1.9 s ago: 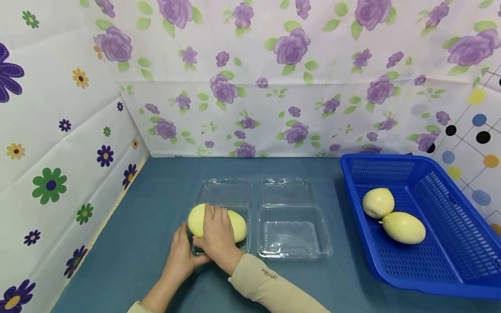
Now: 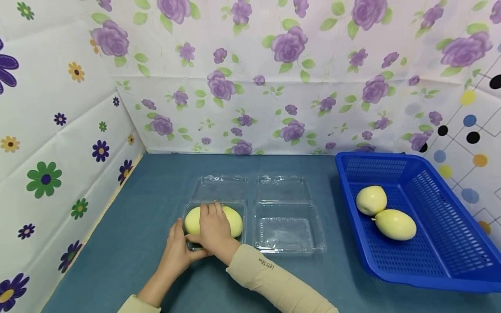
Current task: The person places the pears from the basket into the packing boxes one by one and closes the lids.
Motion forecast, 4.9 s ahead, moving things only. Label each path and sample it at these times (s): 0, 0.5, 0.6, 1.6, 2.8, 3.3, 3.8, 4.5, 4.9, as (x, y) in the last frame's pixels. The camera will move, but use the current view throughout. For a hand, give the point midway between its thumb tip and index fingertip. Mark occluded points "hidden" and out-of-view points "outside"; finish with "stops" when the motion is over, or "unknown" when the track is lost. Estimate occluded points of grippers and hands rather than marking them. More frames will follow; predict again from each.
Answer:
left hand: (195, 231) (191, 225) (187, 219) (184, 184) (182, 181) (179, 177) (179, 174) (179, 180) (178, 182)
right hand: (194, 218) (198, 204) (201, 199) (241, 182) (241, 183) (241, 177) (240, 174) (241, 177) (242, 182)

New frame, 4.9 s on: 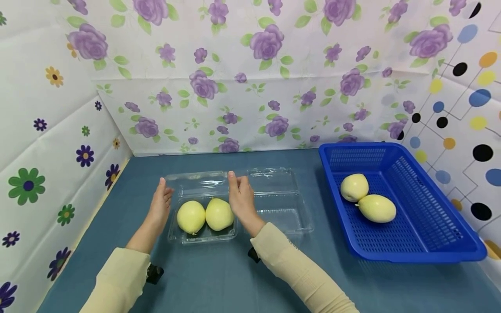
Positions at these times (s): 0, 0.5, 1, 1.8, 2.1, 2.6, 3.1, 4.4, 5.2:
left hand: (165, 182) (164, 184) (157, 192) (162, 218) (166, 224) (170, 228) (172, 232) stops
right hand: (228, 177) (227, 182) (230, 186) (229, 204) (231, 209) (230, 214) (233, 221) (231, 229) (230, 221)

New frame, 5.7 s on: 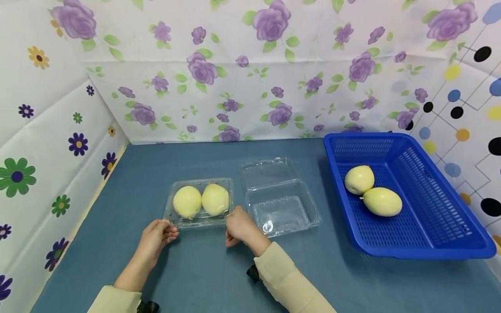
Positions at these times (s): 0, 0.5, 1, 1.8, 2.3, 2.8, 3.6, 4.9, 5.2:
left hand: (170, 221) (169, 220) (159, 209) (180, 201) (197, 198) (215, 199) (238, 201) (260, 207) (261, 210)
right hand: (231, 210) (226, 217) (228, 206) (235, 196) (250, 190) (268, 186) (303, 182) (349, 186) (355, 187)

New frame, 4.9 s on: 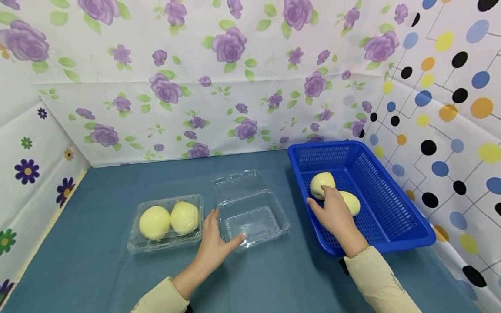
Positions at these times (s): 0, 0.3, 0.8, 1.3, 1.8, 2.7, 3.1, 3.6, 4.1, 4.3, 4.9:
right hand: (311, 191) (317, 192) (330, 193) (341, 197) (339, 201) (335, 204) (335, 206) (333, 207) (334, 208) (334, 209) (337, 205)

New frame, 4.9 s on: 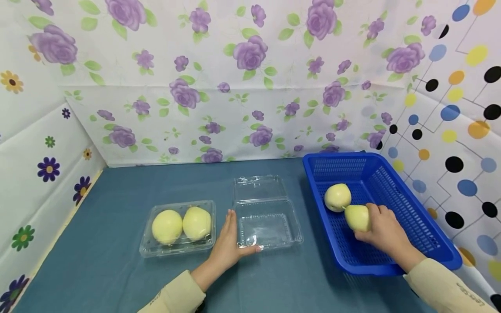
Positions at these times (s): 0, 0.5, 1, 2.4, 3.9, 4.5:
oval yellow pear with stem: (361, 219) (360, 215) (352, 208) (290, 218) (278, 216) (277, 218)
right hand: (354, 218) (352, 214) (345, 208) (285, 217) (274, 217) (273, 218)

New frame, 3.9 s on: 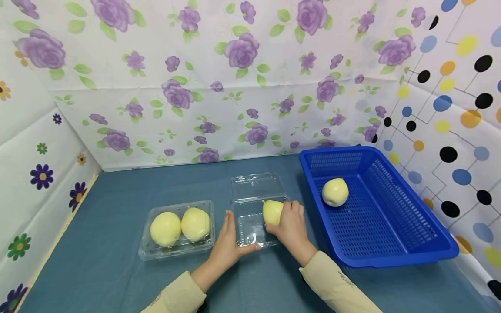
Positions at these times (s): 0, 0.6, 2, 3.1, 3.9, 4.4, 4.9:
right hand: (272, 214) (271, 216) (266, 207) (284, 186) (311, 168) (323, 169) (329, 174)

